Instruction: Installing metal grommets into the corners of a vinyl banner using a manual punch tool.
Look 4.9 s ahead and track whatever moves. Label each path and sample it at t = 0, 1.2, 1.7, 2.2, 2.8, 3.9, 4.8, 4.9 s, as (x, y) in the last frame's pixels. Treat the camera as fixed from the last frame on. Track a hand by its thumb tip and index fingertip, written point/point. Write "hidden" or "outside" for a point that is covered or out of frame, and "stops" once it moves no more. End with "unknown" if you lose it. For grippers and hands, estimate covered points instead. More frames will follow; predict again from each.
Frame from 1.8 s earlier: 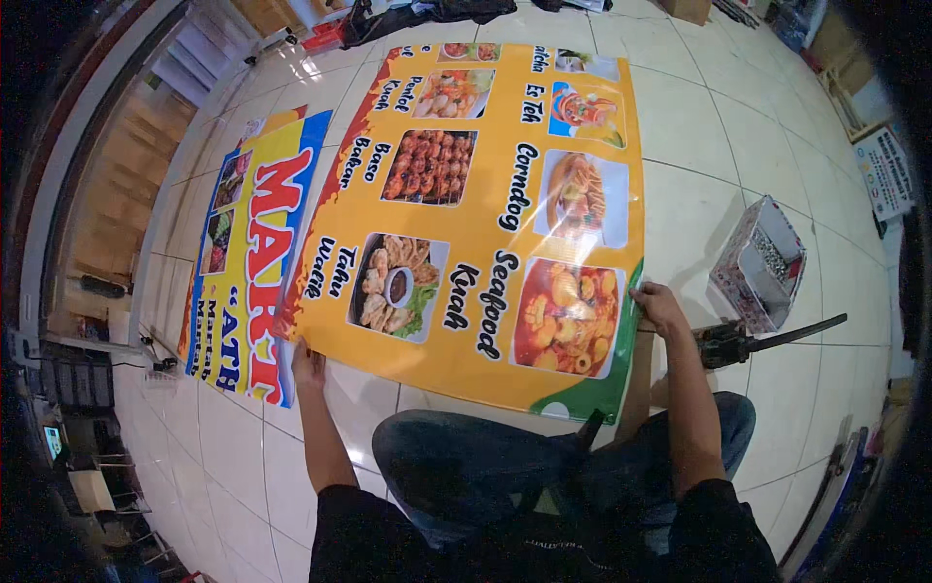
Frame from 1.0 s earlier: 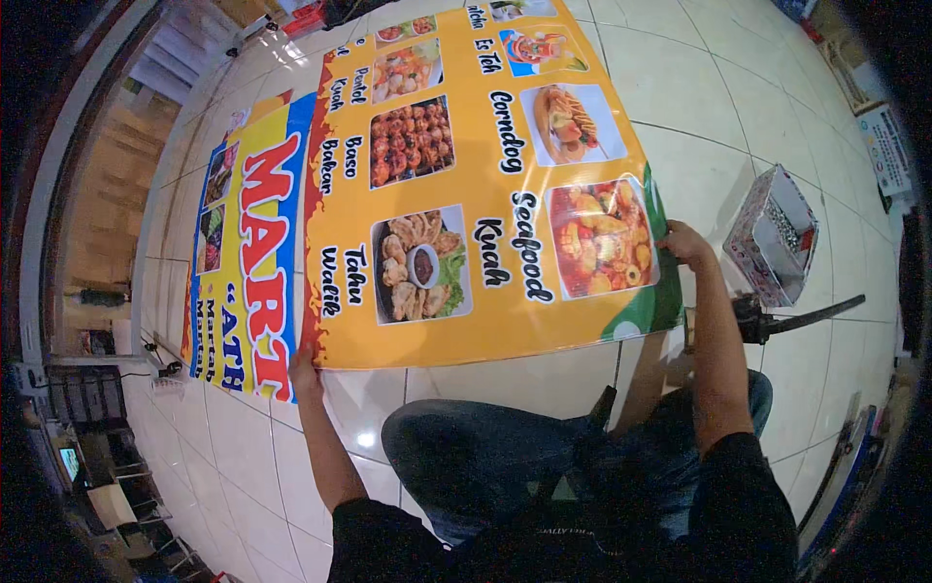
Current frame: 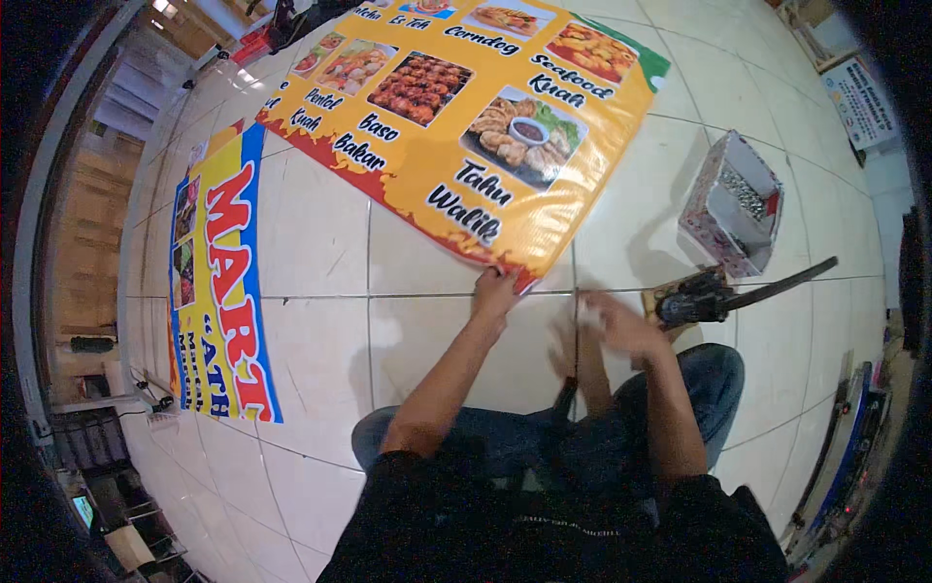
yellow food menu banner: (469, 87) (475, 93) (471, 92) (490, 91) (474, 89) (460, 96) (459, 98) (454, 100)
black lever grommet press: (696, 300) (589, 329) (607, 318) stops
patterned box of grommets: (732, 204) (732, 204) (740, 198) (753, 232) (756, 240) (762, 290) stops
left hand: (514, 271)/(511, 263) (528, 286)/(528, 286) (534, 289)/(530, 283) (519, 294)/(517, 291) (527, 311)/(524, 303) (505, 297)/(509, 297) (511, 298)/(517, 301) (517, 302)/(521, 307)
right hand: (580, 332)/(575, 296) (580, 332)/(588, 307) (726, 246)/(743, 230) (751, 250)/(752, 237) (762, 271)/(763, 269) (763, 286)/(766, 285) (632, 281)/(622, 263) (622, 287)/(609, 260)

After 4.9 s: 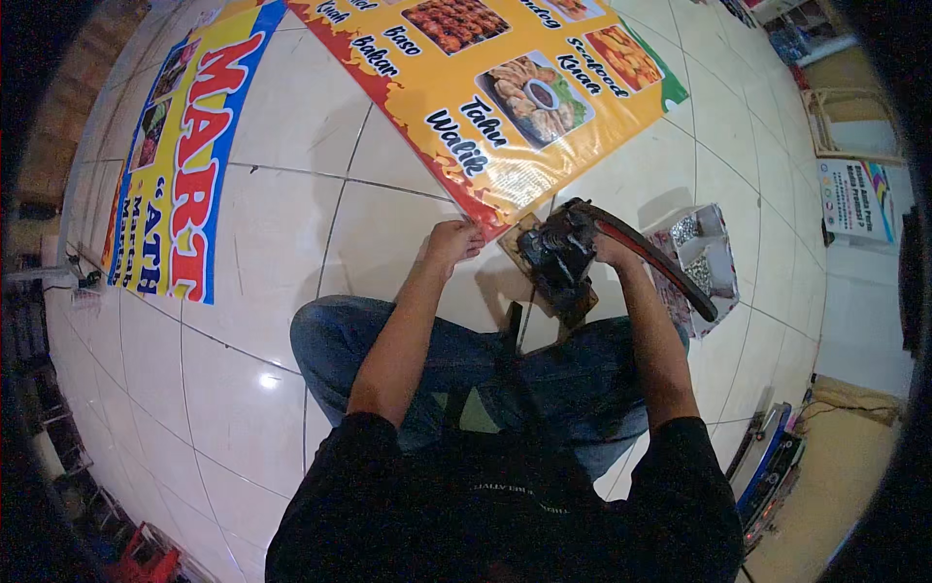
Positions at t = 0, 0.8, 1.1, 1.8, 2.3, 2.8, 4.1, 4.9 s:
black lever grommet press: (559, 252) (559, 256) (516, 242) (515, 239) (515, 239) (515, 239) (515, 239) (501, 247)
left hand: (480, 223)/(481, 230) (489, 196)/(491, 199) (490, 209)/(492, 214) (482, 223)/(487, 227) (483, 230)/(474, 224) (485, 236)/(479, 226) (477, 233)/(489, 226) (489, 237)/(483, 224)
right hand: (570, 243)/(565, 218) (557, 262)/(560, 243) (523, 242)/(524, 228) (684, 233)/(687, 229) (658, 239)/(654, 237) (673, 236)/(673, 227) (514, 205)/(509, 192) (594, 256)/(600, 244)

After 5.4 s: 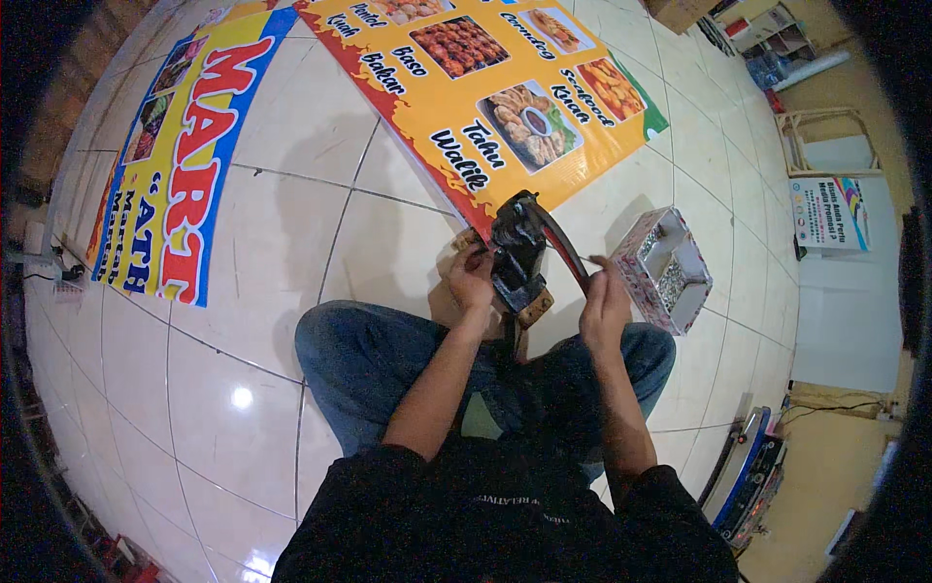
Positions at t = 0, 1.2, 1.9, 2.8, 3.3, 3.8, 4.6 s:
left hand: (488, 255)/(479, 241) (491, 198)/(509, 161) (494, 180)/(474, 144) (437, 195)/(431, 191) (449, 199)/(443, 196) (462, 210)/(466, 215) (496, 245)/(495, 247)
right hand: (597, 271)/(595, 261) (620, 259)/(612, 252) (677, 294)/(680, 289) (555, 222)/(553, 218) (522, 222)/(515, 209) (515, 270)/(518, 256) (519, 260)/(524, 250)

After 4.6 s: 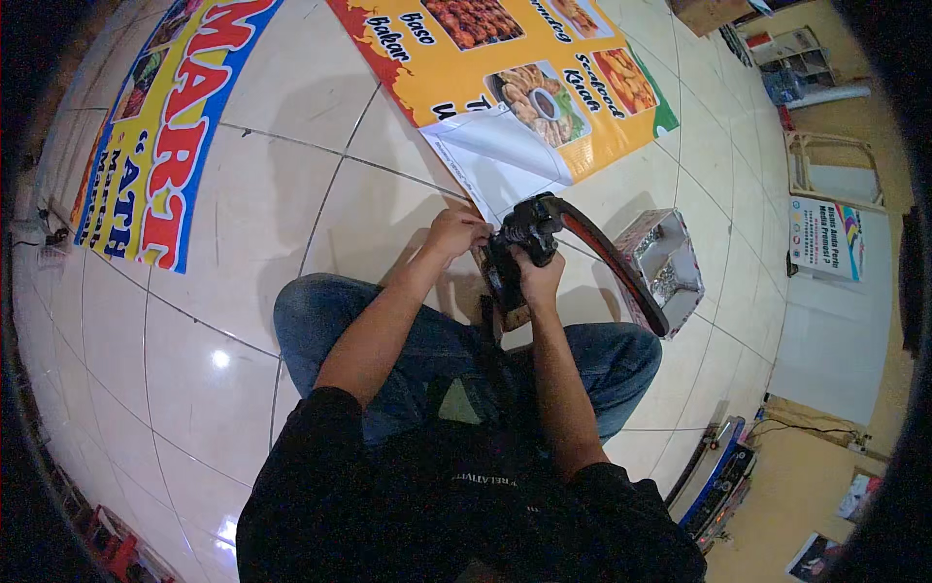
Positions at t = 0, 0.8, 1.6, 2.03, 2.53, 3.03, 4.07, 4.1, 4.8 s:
black lever grommet press: (521, 248) (519, 250) (519, 250) (519, 250) (514, 228) (516, 236) stops
right hand: (512, 246)/(519, 237) (631, 212)/(632, 215) (583, 204)/(578, 200) (544, 265)/(547, 240) (503, 231)/(510, 225) (646, 237)/(649, 234) (645, 247)/(646, 245) (646, 247)/(647, 244) (513, 199)/(508, 187)

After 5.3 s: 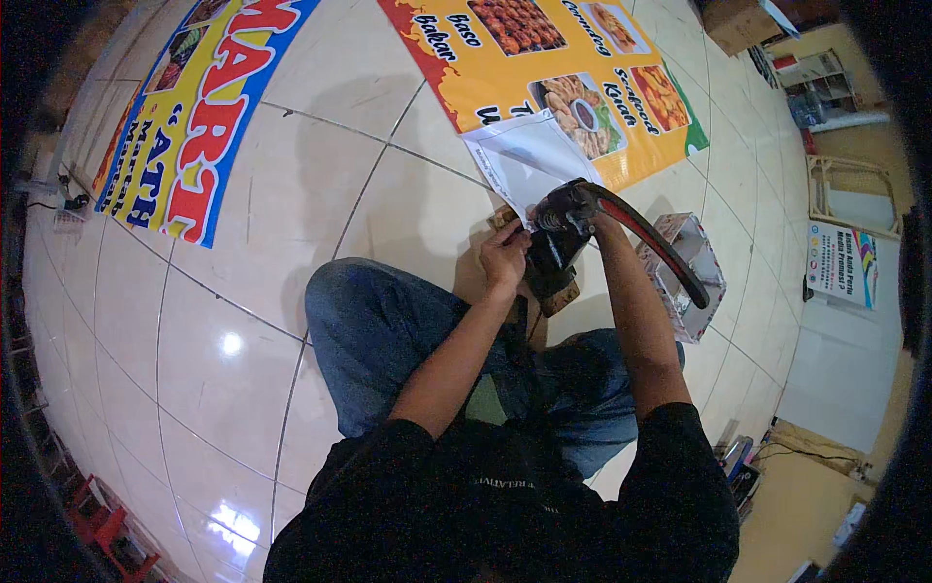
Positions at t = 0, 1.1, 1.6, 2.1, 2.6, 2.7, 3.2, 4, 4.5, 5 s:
yellow food menu banner: (556, 52) (557, 53) (558, 53) (575, 57) (575, 57) (575, 57) (575, 57) (592, 62) (598, 61) (519, 72)
black lever grommet press: (558, 236) (555, 235) (550, 234) (549, 219) (538, 215) (536, 212) (525, 233) (688, 310) (701, 329) (703, 339)
left hand: (520, 233)/(520, 219) (521, 234)/(516, 220) (519, 233)/(511, 221) (663, 232)/(667, 184) (653, 233)/(655, 185) (654, 232)/(654, 183) (586, 137)/(584, 126) (471, 209)/(488, 180) (505, 183)/(496, 180) (281, 226)/(282, 234)
right hand: (551, 198)/(543, 195) (661, 276)/(642, 278) (647, 285)/(637, 277) (678, 283)/(677, 273) (665, 269)/(667, 261) (634, 255)/(629, 247) (549, 255)/(542, 228) (708, 323)/(710, 307) (693, 347)/(701, 337) (631, 246)/(646, 235)

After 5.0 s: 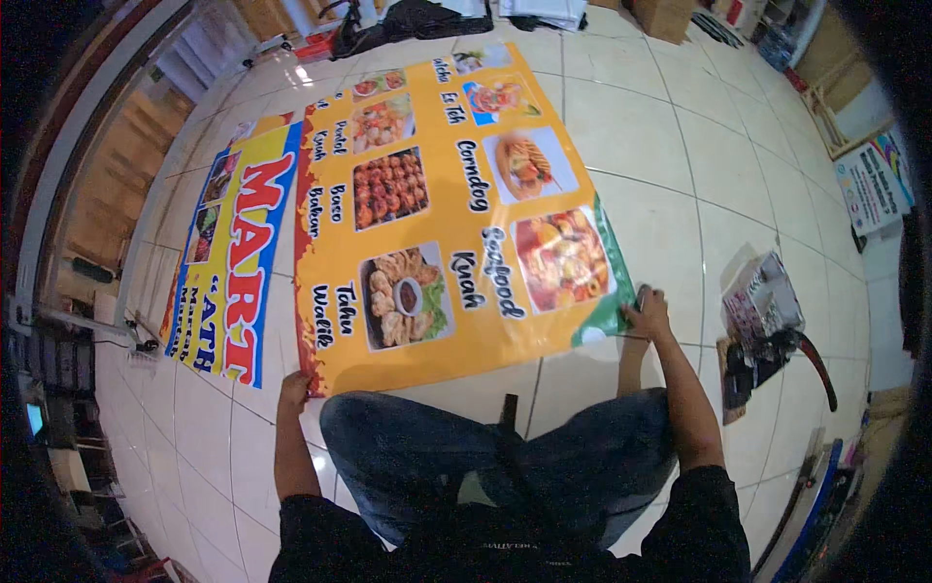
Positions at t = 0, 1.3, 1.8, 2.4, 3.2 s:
yellow food menu banner: (444, 197) (556, 161) (540, 173) (540, 182) (545, 181)
left hand: (311, 368)/(315, 373) (411, 242)/(411, 239) (354, 279)/(359, 278) (345, 317)/(341, 320) (411, 309)/(395, 280)
right hand: (628, 309)/(644, 290) (684, 344)/(684, 339) (672, 338)/(676, 330) (679, 357)/(679, 348) (693, 330)/(706, 314)

